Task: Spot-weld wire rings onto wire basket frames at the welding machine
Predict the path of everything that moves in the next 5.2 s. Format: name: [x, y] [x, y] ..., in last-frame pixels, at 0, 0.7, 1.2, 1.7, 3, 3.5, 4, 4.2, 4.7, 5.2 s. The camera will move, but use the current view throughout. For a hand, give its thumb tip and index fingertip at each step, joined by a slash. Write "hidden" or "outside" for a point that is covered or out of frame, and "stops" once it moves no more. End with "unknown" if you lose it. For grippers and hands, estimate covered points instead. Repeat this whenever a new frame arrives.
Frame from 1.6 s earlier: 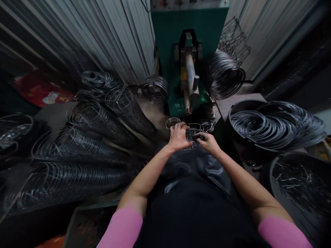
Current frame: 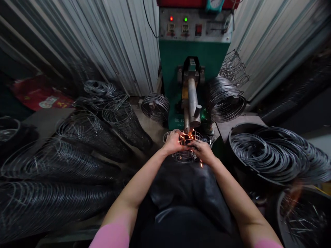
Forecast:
wire basket frame with rings: [187, 146] [187, 142] [187, 142] [187, 140] [176, 139] [177, 139] [186, 156] [188, 156] [191, 157] [188, 154]
left hand: [188, 148]/[183, 135] [186, 140]/[182, 128] [187, 138]/[182, 127] [186, 139]/[182, 127] [179, 159]/[172, 137] [178, 159]/[170, 137] [180, 167]/[174, 148] [183, 165]/[180, 147] [189, 166]/[186, 149] [186, 163]/[184, 145]
right hand: [191, 147]/[187, 147] [197, 138]/[194, 138] stops

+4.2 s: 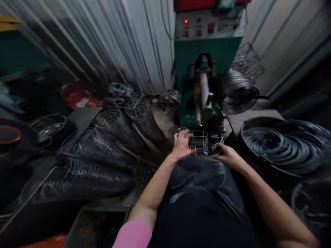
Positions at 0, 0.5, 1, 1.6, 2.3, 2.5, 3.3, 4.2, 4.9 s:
wire basket frame with rings: [200, 143] [202, 144] [200, 142] [200, 136] [200, 134] [200, 133] hidden [201, 142] [199, 140]
left hand: [195, 151]/[193, 135] [200, 153]/[198, 137] [198, 150]/[196, 134] [197, 142]/[195, 127] [198, 135]/[194, 122] [198, 133]/[192, 121] unknown
right hand: [213, 157]/[214, 153] [206, 149]/[202, 148] [204, 148]/[200, 145] [203, 139]/[198, 138] [205, 135]/[205, 130] [210, 145]/[210, 145] [217, 171]/[217, 171] [209, 146]/[208, 142] [203, 146]/[198, 144]

